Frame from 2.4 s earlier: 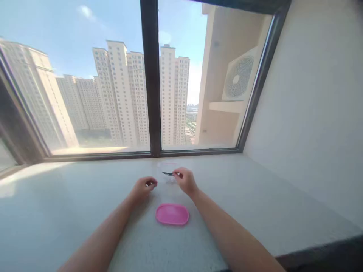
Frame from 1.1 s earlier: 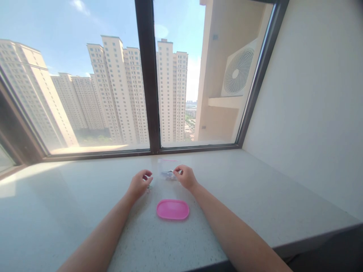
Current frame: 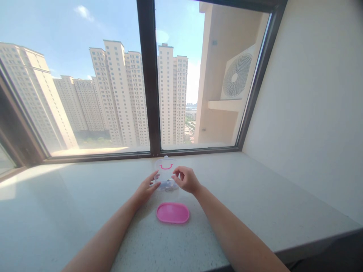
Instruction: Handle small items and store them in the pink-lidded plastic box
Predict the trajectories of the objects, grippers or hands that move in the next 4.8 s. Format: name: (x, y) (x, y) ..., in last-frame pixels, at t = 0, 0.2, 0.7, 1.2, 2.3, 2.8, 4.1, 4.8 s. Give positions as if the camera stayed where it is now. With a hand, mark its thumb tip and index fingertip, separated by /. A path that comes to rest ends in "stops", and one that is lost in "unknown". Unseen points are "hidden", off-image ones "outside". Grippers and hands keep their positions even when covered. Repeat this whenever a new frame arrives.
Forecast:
pink oval tray lid: (173, 213) (173, 213) (172, 217) (166, 181) (166, 180) (166, 179) stops
left hand: (160, 182)/(159, 171) (160, 182)/(159, 171) (160, 183)/(159, 171) (161, 184)/(161, 173) (163, 186)/(162, 175) (162, 184)/(161, 175) (162, 183)/(162, 175) (145, 177)/(147, 177)
right hand: (174, 178)/(173, 175) (169, 200)/(169, 190) (174, 230)/(156, 210) (168, 193)/(156, 184) (167, 185)/(160, 183) (168, 185)/(163, 180) (169, 184)/(167, 175) (167, 187)/(164, 177)

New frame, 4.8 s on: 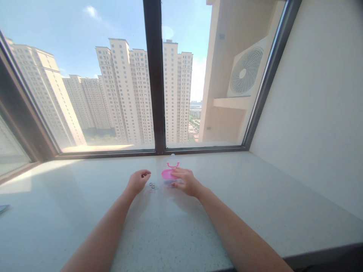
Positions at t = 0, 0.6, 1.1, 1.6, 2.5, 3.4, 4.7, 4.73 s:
left hand: (150, 175)/(151, 175) (157, 188)/(158, 189) (155, 178)/(155, 180) (166, 187)/(165, 183) (170, 193)/(168, 193) (168, 191)/(167, 193) stops
right hand: (172, 185)/(169, 175) (174, 183)/(170, 175) (176, 178)/(172, 174) (167, 193)/(172, 195) (170, 195)/(170, 199) (177, 194)/(177, 196) stops

